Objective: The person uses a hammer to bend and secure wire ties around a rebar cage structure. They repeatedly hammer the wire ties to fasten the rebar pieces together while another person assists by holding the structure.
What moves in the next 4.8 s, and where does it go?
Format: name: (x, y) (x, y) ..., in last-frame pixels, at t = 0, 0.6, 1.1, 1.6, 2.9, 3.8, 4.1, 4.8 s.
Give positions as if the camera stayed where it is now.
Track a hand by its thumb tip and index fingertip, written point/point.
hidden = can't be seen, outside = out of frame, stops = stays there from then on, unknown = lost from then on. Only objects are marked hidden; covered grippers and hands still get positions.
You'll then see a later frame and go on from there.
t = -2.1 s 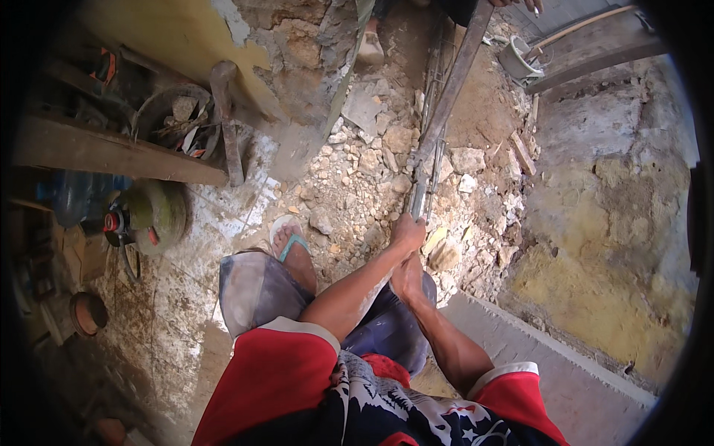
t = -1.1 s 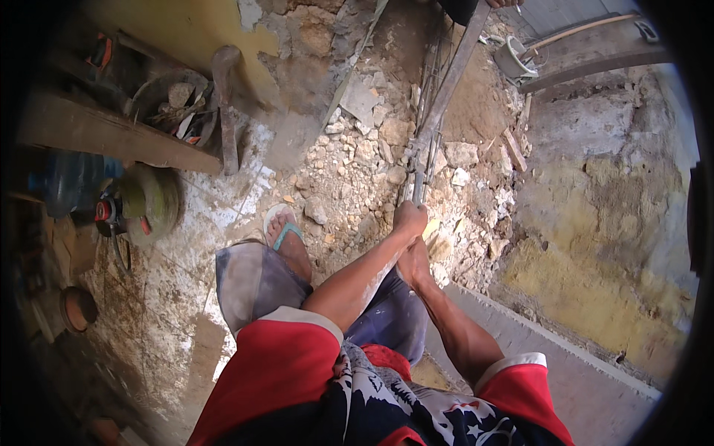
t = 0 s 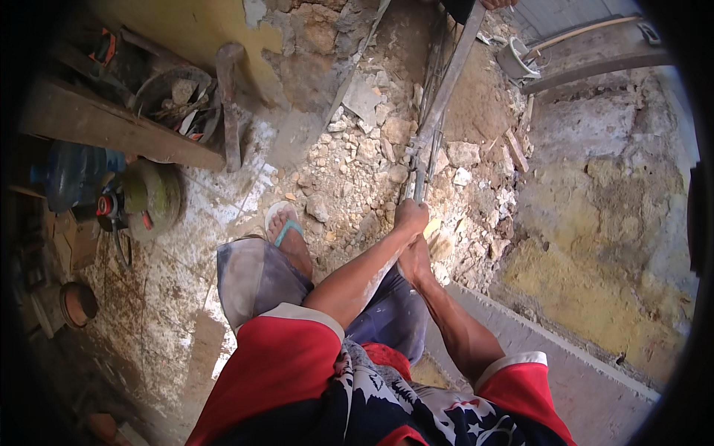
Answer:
short grey metal pipe: (418, 198) (419, 197) (416, 200) (437, 212) (442, 229) (458, 226) (466, 212) (476, 194)
long rebar cage: (433, 89) (433, 89) (433, 89) (461, 101) (443, 108) (443, 99) (439, 104) (439, 104)
left hand: (426, 203)/(413, 209) (426, 201)/(414, 208) (421, 207)/(408, 213) (401, 185)/(389, 176) (407, 172)/(392, 173) (424, 188)/(421, 201) (456, 185)/(464, 197) (464, 178)/(472, 185)
right hand: (394, 238)/(401, 228) (395, 236)/(402, 227) (393, 240)/(403, 232) (426, 241)/(423, 239) (430, 262)/(428, 260) (458, 239)/(452, 244) (473, 216)/(467, 230) (501, 189)/(485, 198)

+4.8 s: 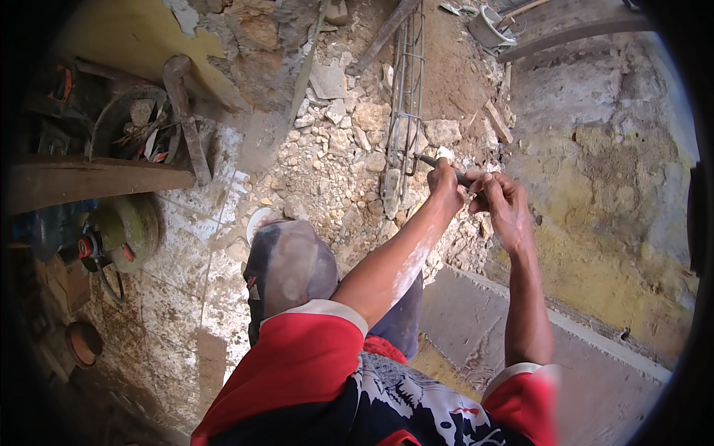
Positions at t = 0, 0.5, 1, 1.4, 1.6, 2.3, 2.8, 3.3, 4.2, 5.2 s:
short grey metal pipe: (461, 178) (456, 182) (451, 187) (451, 186) (450, 187) (448, 190) (446, 188) (445, 186) (449, 195) (449, 191)
left hand: (445, 160)/(455, 167) (439, 161)/(448, 170) (439, 164)/(446, 174) (439, 163)/(444, 173) (437, 163)/(443, 173) (435, 165)/(439, 174) (435, 164)/(438, 172) (435, 163)/(440, 172) (440, 165)/(443, 175) (447, 168)/(452, 177)
right hand: (488, 175)/(470, 184) (485, 188)/(468, 198) (476, 200)/(462, 203) (475, 200)/(462, 201) (474, 201)/(461, 203) (476, 204)/(460, 202) (473, 212)/(457, 204) (474, 212)/(457, 201) (471, 217)/(465, 193) (442, 209)/(452, 221)

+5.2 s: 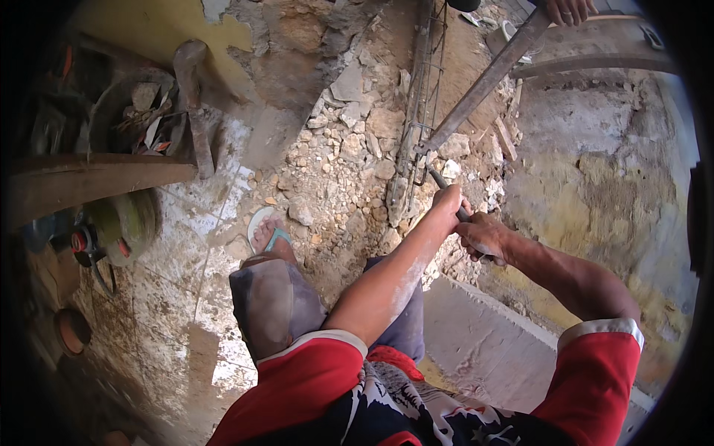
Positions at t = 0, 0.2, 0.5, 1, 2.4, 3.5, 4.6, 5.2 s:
short grey metal pipe: (460, 211) (462, 215) (465, 211) (468, 205) (452, 211) (441, 210) (444, 207) (458, 234)
left hand: (459, 186)/(463, 196) (461, 191)/(466, 206) (465, 189)/(470, 205) (470, 187)/(473, 199) (461, 204)/(457, 211) (448, 213)/(446, 216) (455, 192)/(453, 200) (395, 191)/(387, 187)
right hand: (453, 230)/(462, 243) (452, 234)/(459, 244) (458, 228)/(460, 239) (461, 223)/(467, 235) (443, 245)/(445, 250) (430, 248)/(433, 246) (443, 234)/(441, 243) (453, 252)/(450, 257)

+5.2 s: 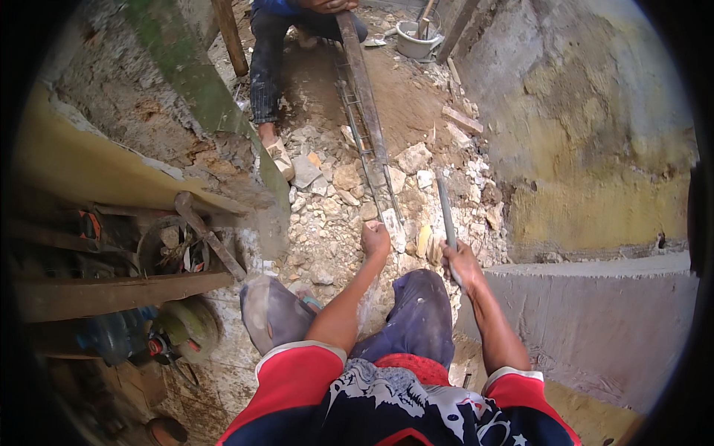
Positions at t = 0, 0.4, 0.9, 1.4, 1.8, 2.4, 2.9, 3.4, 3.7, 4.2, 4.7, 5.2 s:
short grey metal pipe: (450, 226) (435, 264) (435, 273) (435, 263) (439, 266) (430, 217) (442, 218) (442, 218) (440, 218) (447, 202) (429, 236) (419, 224)
left hand: (381, 223)/(376, 223) (388, 229)/(381, 221) (386, 221)/(382, 222) (386, 228)/(381, 228) (377, 229)/(367, 226) (364, 207)/(373, 227) (368, 193)/(372, 211) (369, 203)/(371, 210) (375, 206)/(375, 203) (384, 211)/(383, 205) (387, 219)/(386, 220) (400, 226)/(393, 220)
right hand: (440, 244)/(441, 249) (435, 292)/(434, 293) (433, 300)/(431, 299) (434, 290)/(432, 289) (438, 291)/(435, 290) (424, 199)/(429, 187) (395, 188)/(391, 198) (410, 205)/(411, 203) (440, 234)/(451, 223) (452, 215)/(457, 219) (434, 248)/(437, 249) (421, 231)/(431, 230)

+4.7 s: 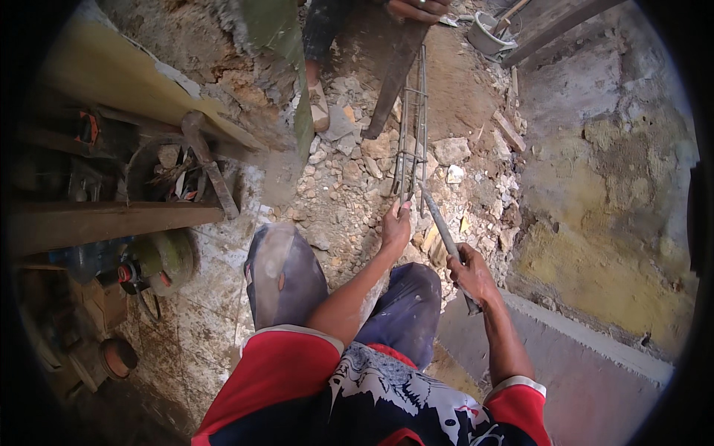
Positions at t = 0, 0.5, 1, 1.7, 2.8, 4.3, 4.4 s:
short grey metal pipe: (448, 242) (445, 227) (451, 227) (441, 217) (431, 228) (429, 217) (429, 217)
long rebar cage: (414, 103) (414, 103) (417, 107) (414, 107) (415, 108) (400, 97) (400, 97)
left hand: (408, 206)/(404, 204) (417, 217)/(413, 208) (422, 219)/(422, 219) (418, 219)/(419, 214) (420, 216)/(414, 209) (441, 196)/(433, 203) (441, 196)/(433, 204)
right hand: (450, 255)/(451, 257) (447, 236)/(454, 237) (454, 227)/(453, 240) (444, 216)/(443, 228) (431, 255)/(439, 261) (425, 238)/(430, 253) (425, 238)/(430, 252)

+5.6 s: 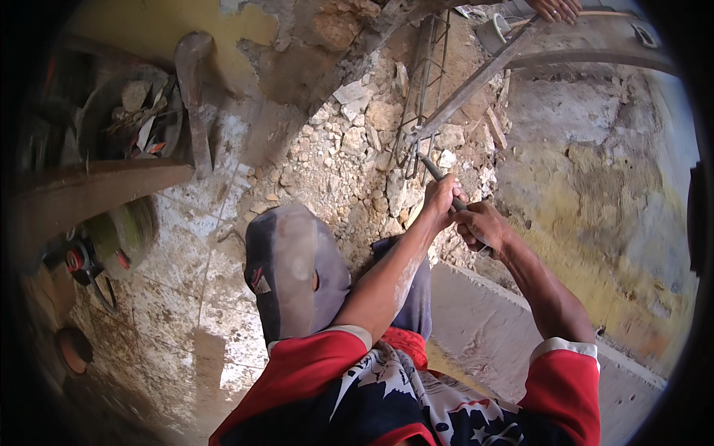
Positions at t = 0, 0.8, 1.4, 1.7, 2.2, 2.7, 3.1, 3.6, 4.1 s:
short grey metal pipe: (454, 200) (448, 203) (441, 204) (441, 204) (439, 203) (433, 204) (428, 201) stops
left hand: (456, 174)/(452, 183) (456, 185)/(450, 191) (448, 186)/(441, 196) (448, 185)/(443, 195) (447, 188)/(443, 194) (445, 192)/(439, 198) (443, 197)/(437, 195) (440, 201)/(434, 198) (437, 200)/(430, 198)
right hand: (459, 217)/(461, 232) (453, 229)/(456, 238) (444, 230)/(445, 238) (444, 229)/(446, 236) (440, 230)/(443, 236) (431, 234)/(434, 236) (427, 236)/(428, 237) (423, 240)/(422, 236) (417, 237)/(418, 231)

